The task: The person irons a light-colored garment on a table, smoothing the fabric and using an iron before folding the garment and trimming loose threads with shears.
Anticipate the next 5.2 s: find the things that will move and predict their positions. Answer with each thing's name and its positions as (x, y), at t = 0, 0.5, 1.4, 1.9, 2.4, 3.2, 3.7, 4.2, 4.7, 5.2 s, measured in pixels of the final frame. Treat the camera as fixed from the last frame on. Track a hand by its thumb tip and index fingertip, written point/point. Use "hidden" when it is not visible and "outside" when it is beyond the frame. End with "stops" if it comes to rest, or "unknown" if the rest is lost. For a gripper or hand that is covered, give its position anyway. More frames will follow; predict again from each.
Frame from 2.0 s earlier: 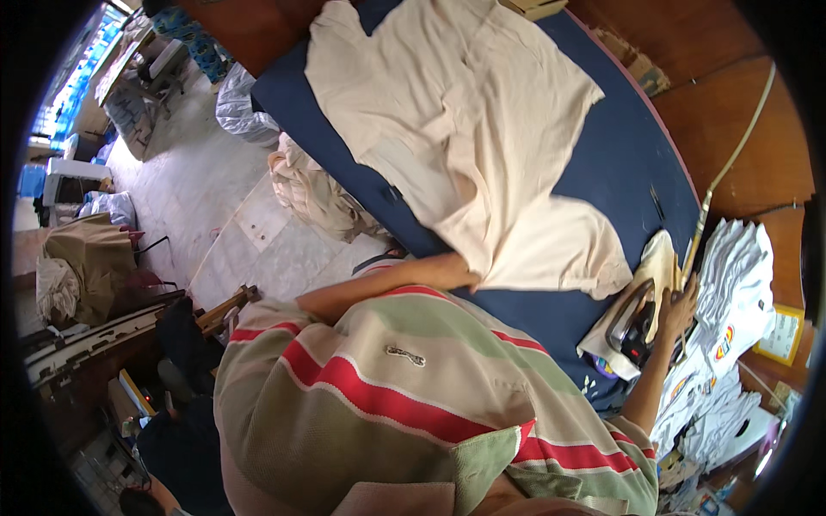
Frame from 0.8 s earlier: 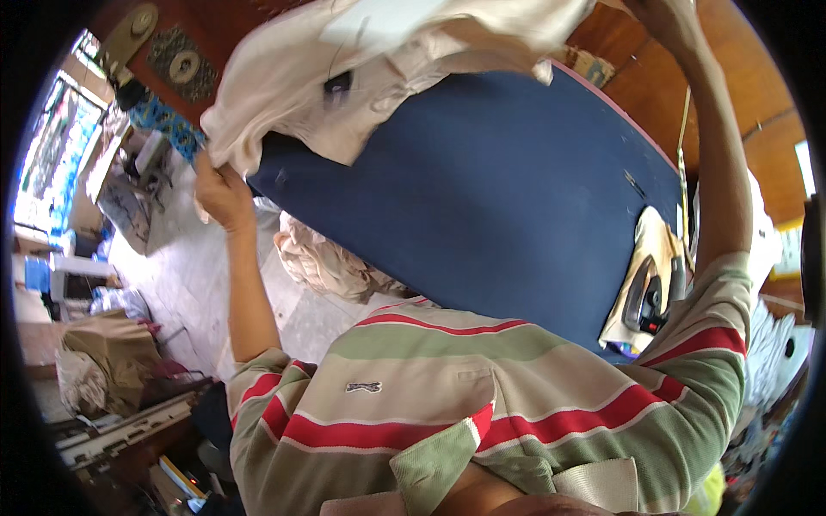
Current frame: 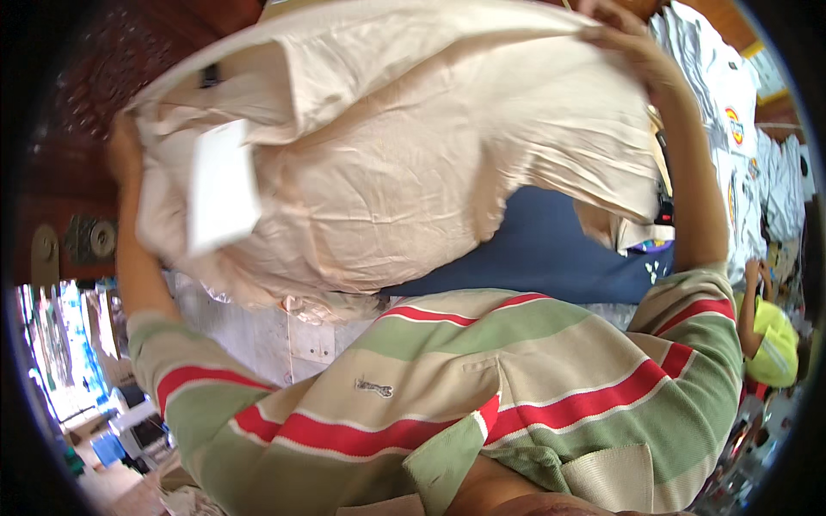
cream button-up shirt with hang tag: (374, 168) (387, 189) (382, 175) (378, 185) (384, 176) (389, 161) (392, 174) (389, 171) (387, 170) (381, 185)
left hand: (128, 118)/(126, 114) (397, 96)/(396, 82) (477, 146)/(479, 146) (405, 103)/(383, 98) (390, 95)/(383, 88) (480, 173)/(476, 171) (455, 106)/(452, 99) (450, 104)/(440, 100) (491, 191)/(489, 179) (466, 183)/(464, 157)
right hand: (586, 29)/(582, 17) (561, 155)/(570, 141) (545, 136)/(546, 127) (535, 124)/(542, 121) (544, 146)/(557, 146) (543, 179)/(544, 173) (523, 126)/(526, 124) (529, 121)/(535, 121) (528, 118)/(535, 112) (516, 149)/(518, 127)

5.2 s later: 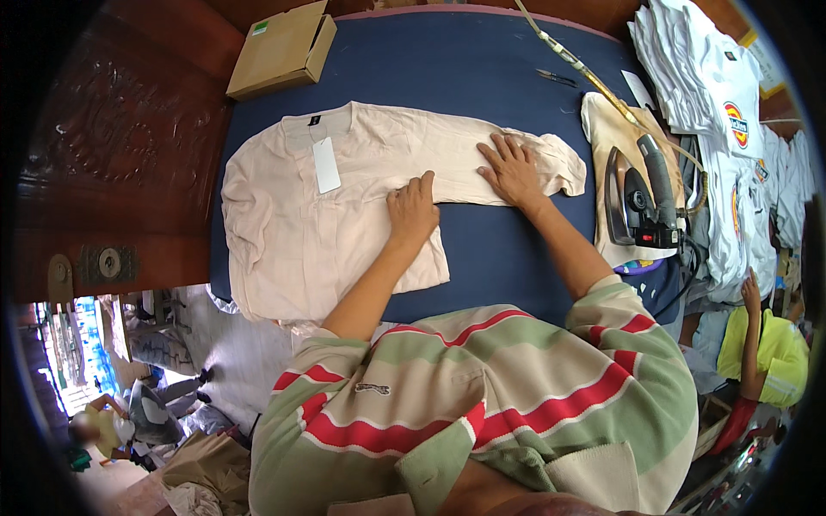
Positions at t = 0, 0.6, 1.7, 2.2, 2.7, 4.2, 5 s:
black steam iron with gray handle: (641, 197) (641, 197) (543, 191) (438, 133) (467, 149) (530, 177) (452, 149)
left hand: (431, 205)/(428, 179) (528, 289)/(528, 239) (411, 154)/(415, 136) (389, 127)/(390, 103) (438, 199)/(443, 182) (426, 218)/(425, 214) (386, 116)/(393, 95)
right hand: (482, 167)/(483, 144) (553, 140)/(548, 107) (540, 167)/(545, 132) (420, 102)/(433, 84) (453, 120)/(462, 93) (532, 149)/(545, 132) (444, 123)/(459, 98)

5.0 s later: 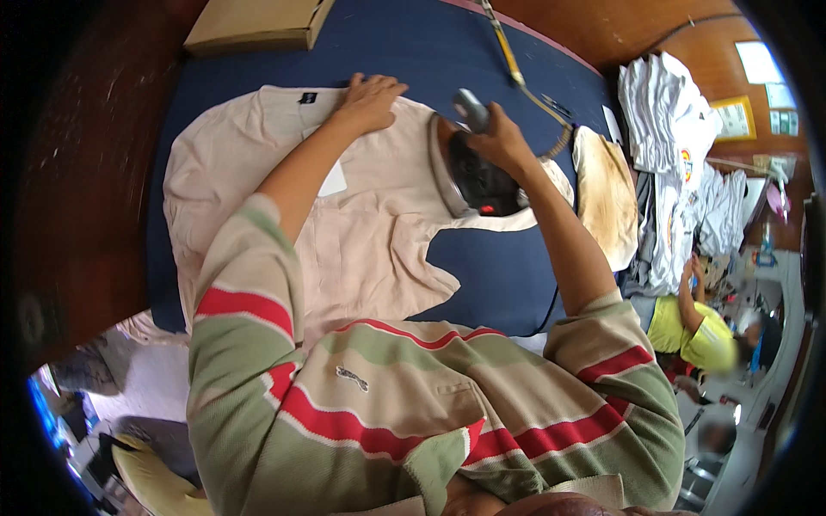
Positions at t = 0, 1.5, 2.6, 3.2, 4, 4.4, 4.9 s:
cream button-up shirt with hang tag: (329, 213) (309, 234) (382, 227) (382, 226) (383, 232) (380, 232) (374, 230)
black steam iron with gray handle: (475, 165) (618, 219) stops
left hand: (387, 107)/(399, 85) (289, 310)/(266, 306) (339, 117)/(338, 100) (334, 101)/(328, 93) (358, 63)/(359, 41) (344, 152)/(352, 140) (290, 134)/(286, 110)
right hand: (469, 136)/(485, 112) (384, 283)/(376, 259) (429, 132)/(422, 125) (432, 111)/(429, 107) (450, 155)/(446, 146) (402, 165)/(396, 157) (365, 178)/(357, 148)

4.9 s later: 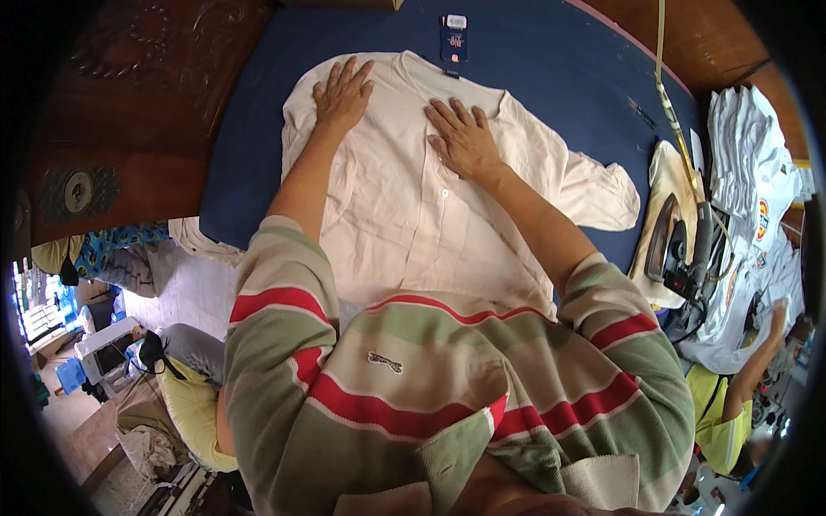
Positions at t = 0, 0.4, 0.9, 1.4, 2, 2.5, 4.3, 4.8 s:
cream button-up shirt with hang tag: (432, 191) (433, 187) (429, 203) (431, 218) (453, 182) (491, 111) (458, 214) (468, 201)
left hand: (369, 84)/(369, 62) (372, 108)/(369, 78) (312, 237)/(294, 222) (273, 248)/(279, 246) (321, 176)/(319, 171) (288, 55)/(315, 47) (280, 225)/(268, 213) (405, 23)/(401, 12)
right hand: (433, 137)/(430, 108) (477, 158)/(470, 131) (545, 216)/(539, 201) (548, 264)/(555, 252) (465, 282)/(468, 247) (643, 241)/(644, 211) (580, 191)/(576, 173) (598, 160)/(608, 134)

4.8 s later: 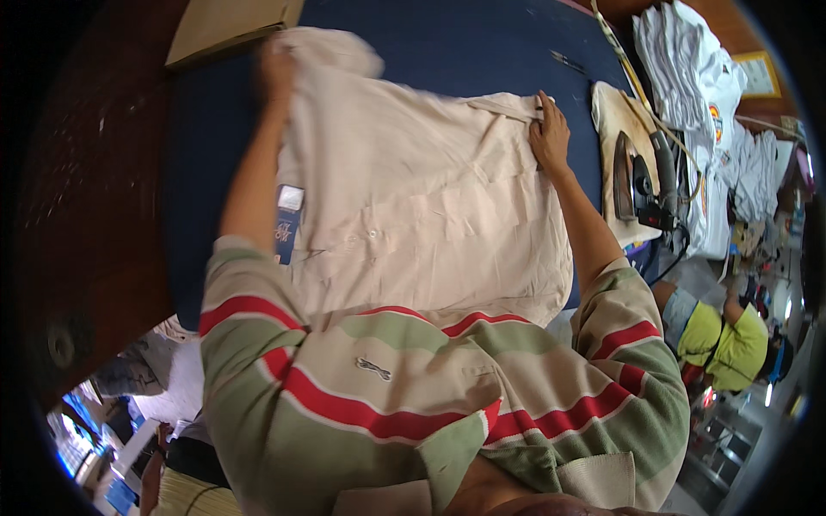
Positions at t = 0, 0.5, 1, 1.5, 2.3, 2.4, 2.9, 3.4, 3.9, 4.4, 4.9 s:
cream button-up shirt with hang tag: (419, 206) (412, 202) (405, 202) (398, 198) (406, 226) (409, 206) (397, 202) (420, 203) (402, 208) (418, 195) (419, 195)
left hand: (296, 54)/(288, 43) (317, 75)/(326, 63) (258, 213)/(225, 207) (221, 218)/(204, 212) (240, 270)/(217, 264) (242, 223)/(222, 213) (221, 186)/(212, 148) (318, 87)/(311, 66) (233, 139)/(223, 133) (335, 89)/(331, 77) (334, 153)/(334, 121)
right hand: (534, 121)/(536, 92) (537, 77)/(548, 79) (556, 219)/(572, 197) (539, 235)/(547, 214) (581, 234)/(583, 218) (564, 174)/(567, 155) (543, 97)/(547, 90) (550, 80)/(552, 67) (534, 115)/(539, 90) (534, 112)/(542, 88) (529, 139)/(537, 109)

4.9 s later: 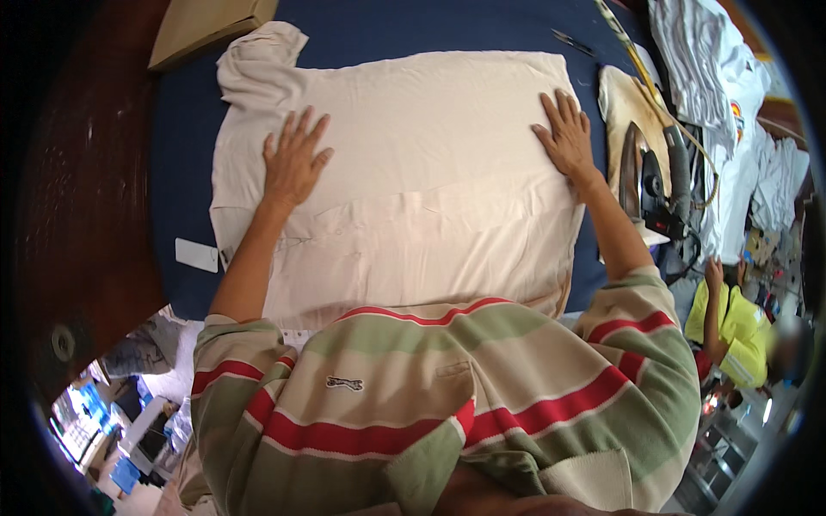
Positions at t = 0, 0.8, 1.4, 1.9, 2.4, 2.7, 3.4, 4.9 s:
black steam iron with gray handle: (654, 183) (594, 154) (253, 173) (258, 188) (322, 177) (406, 95) (487, 124) (556, 90)
left hand: (319, 145)/(319, 111) (222, 178)/(212, 177) (219, 188)/(214, 188) (214, 190)/(210, 192) (253, 151)/(237, 135) (261, 152)/(241, 134) (348, 94)/(339, 67) (337, 92)/(329, 63)
right hand: (530, 129)/(540, 97) (597, 126)/(601, 96) (217, 171)/(227, 139) (208, 180)/(229, 149) (280, 156)/(306, 124) (365, 59)/(392, 43) (470, 96)/(496, 84) (546, 56)/(559, 47)

